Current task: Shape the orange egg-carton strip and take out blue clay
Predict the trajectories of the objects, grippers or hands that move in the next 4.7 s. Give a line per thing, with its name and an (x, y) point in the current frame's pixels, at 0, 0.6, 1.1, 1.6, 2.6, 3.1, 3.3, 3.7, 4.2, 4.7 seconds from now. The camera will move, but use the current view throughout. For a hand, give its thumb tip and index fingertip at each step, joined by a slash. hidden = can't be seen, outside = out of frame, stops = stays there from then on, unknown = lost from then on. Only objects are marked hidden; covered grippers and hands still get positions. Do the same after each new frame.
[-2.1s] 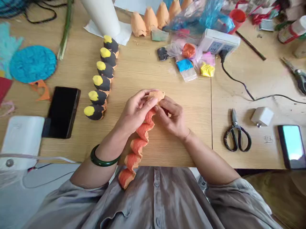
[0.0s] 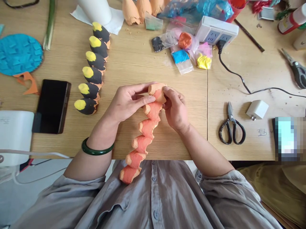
orange egg-carton strip coated with red-orange clay: (144, 134) (136, 136) (138, 132) (138, 130) (139, 133) (138, 132) (138, 132) (136, 132) (143, 132) (143, 131)
left hand: (161, 98)/(159, 87) (157, 85)/(154, 92) (157, 91)/(154, 80) (155, 87)/(149, 79) (157, 93)/(154, 85) (157, 93)/(153, 83) (155, 94)/(150, 82) (155, 92)/(150, 82) (161, 92)/(158, 91) (162, 91)/(157, 89)
right hand: (161, 76)/(167, 100) (151, 83)/(157, 108) (166, 81)/(165, 83) (168, 74)/(165, 79) (161, 77)/(163, 87) (162, 80)/(163, 83) (160, 77)/(160, 91) (153, 81)/(158, 89) (153, 82)/(157, 100) (152, 81)/(157, 101)

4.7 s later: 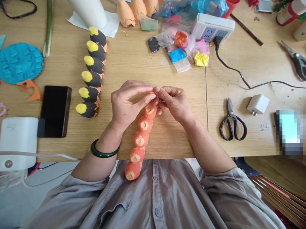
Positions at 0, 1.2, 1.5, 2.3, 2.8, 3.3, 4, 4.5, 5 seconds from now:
orange egg-carton strip coated with red-orange clay: (143, 132) (142, 132) (143, 132) (143, 132) (142, 133) (142, 132) (141, 132) (137, 129) (135, 136)
left hand: (160, 91)/(155, 89) (139, 78)/(137, 82) (149, 84)/(145, 89) (153, 85)/(151, 97) (157, 98)/(150, 84) (157, 95)/(149, 79) (156, 95)/(148, 77) (152, 88)/(146, 76) (145, 79)/(154, 85)
right hand: (149, 82)/(156, 102) (153, 81)/(159, 90) (153, 84)/(155, 87) (146, 92)/(150, 97) (152, 79)/(158, 92) (155, 79)/(159, 88) (157, 88)/(155, 91) (164, 78)/(159, 79) (148, 83)/(161, 100)

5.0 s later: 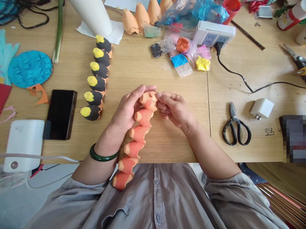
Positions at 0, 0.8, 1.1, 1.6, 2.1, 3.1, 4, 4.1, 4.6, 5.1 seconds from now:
orange egg-carton strip coated with red-orange clay: (137, 140) (138, 144) (138, 142) (139, 141) (144, 137) (144, 138) (147, 137) (148, 138) (150, 140) (148, 140)
left hand: (147, 83)/(157, 88) (158, 100)/(162, 89) (148, 86)/(160, 84) (158, 102)/(161, 87) (156, 105)/(158, 86) (157, 100)/(158, 87) (160, 103)/(158, 84) (161, 104)/(159, 85) (165, 107)/(163, 88) (163, 107)/(160, 84)
right hand: (151, 87)/(163, 104) (147, 86)/(160, 106) (150, 87)/(161, 105) (150, 84)/(162, 104) (156, 75)/(167, 100) (155, 80)/(166, 101) (154, 88)/(161, 100) (155, 89)/(160, 100) (158, 91)/(161, 99) (159, 80)/(163, 98)

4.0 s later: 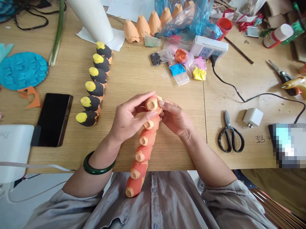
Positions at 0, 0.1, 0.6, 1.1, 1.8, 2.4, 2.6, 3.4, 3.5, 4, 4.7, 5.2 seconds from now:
left hand: (159, 112)/(157, 93) (160, 113)/(158, 94) (164, 115)/(161, 97) (161, 115)/(159, 92) (162, 121)/(160, 91) (163, 118)/(160, 93) (161, 116)/(158, 92) (162, 113)/(158, 93) (161, 112)/(158, 93) (159, 112)/(156, 93) (161, 111)/(155, 95) (158, 110)/(158, 95)
right hand: (154, 97)/(159, 108) (154, 98)/(159, 107) (157, 99)/(159, 107) (159, 90)/(162, 106) (160, 98)/(158, 106) (156, 94)/(162, 108) (154, 95)/(158, 106) (154, 104)/(159, 110) (155, 104)/(159, 110) (153, 100)/(157, 107) (151, 110)/(156, 109) (154, 93)/(158, 109)

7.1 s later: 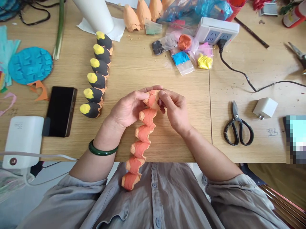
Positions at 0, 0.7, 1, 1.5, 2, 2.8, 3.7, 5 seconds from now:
left hand: (152, 92)/(163, 90) (153, 98)/(159, 91) (150, 96)/(161, 87) (150, 97)/(159, 89) (152, 95)/(159, 95) (151, 91)/(161, 87) (152, 88)/(161, 93) (156, 87)/(160, 92)
right hand: (155, 83)/(161, 106) (147, 90)/(153, 108) (152, 86)/(158, 107) (149, 89)/(155, 109) (145, 89)/(157, 109) (154, 80)/(160, 107) (153, 82)/(159, 107) (151, 84)/(157, 108)

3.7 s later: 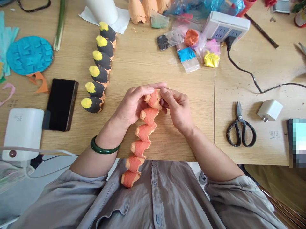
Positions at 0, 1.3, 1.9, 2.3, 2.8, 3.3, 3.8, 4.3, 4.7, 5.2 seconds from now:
orange egg-carton strip coated with red-orange clay: (142, 139) (140, 139) (148, 136) (149, 136) (149, 137) (144, 139) (146, 135) (142, 130) stops
small lump of red-orange clay: hidden hidden hidden hidden hidden hidden hidden (162, 91) (164, 90) (169, 86)
left hand: (157, 85)/(165, 90) (161, 84)/(164, 89) (166, 102)/(167, 78) (169, 98)/(169, 82) (167, 100)/(167, 78) (163, 87)/(164, 86) (164, 97)/(163, 83) (158, 90)/(155, 77) (157, 89)/(156, 74) (157, 92)/(157, 77)
right hand: (159, 78)/(163, 105) (156, 80)/(161, 105) (168, 68)/(171, 98) (168, 70)/(171, 98) (167, 72)/(171, 99) (158, 78)/(163, 103) (162, 79)/(164, 95) (164, 90)/(167, 87) (162, 86)/(166, 84) (163, 84)/(168, 84)

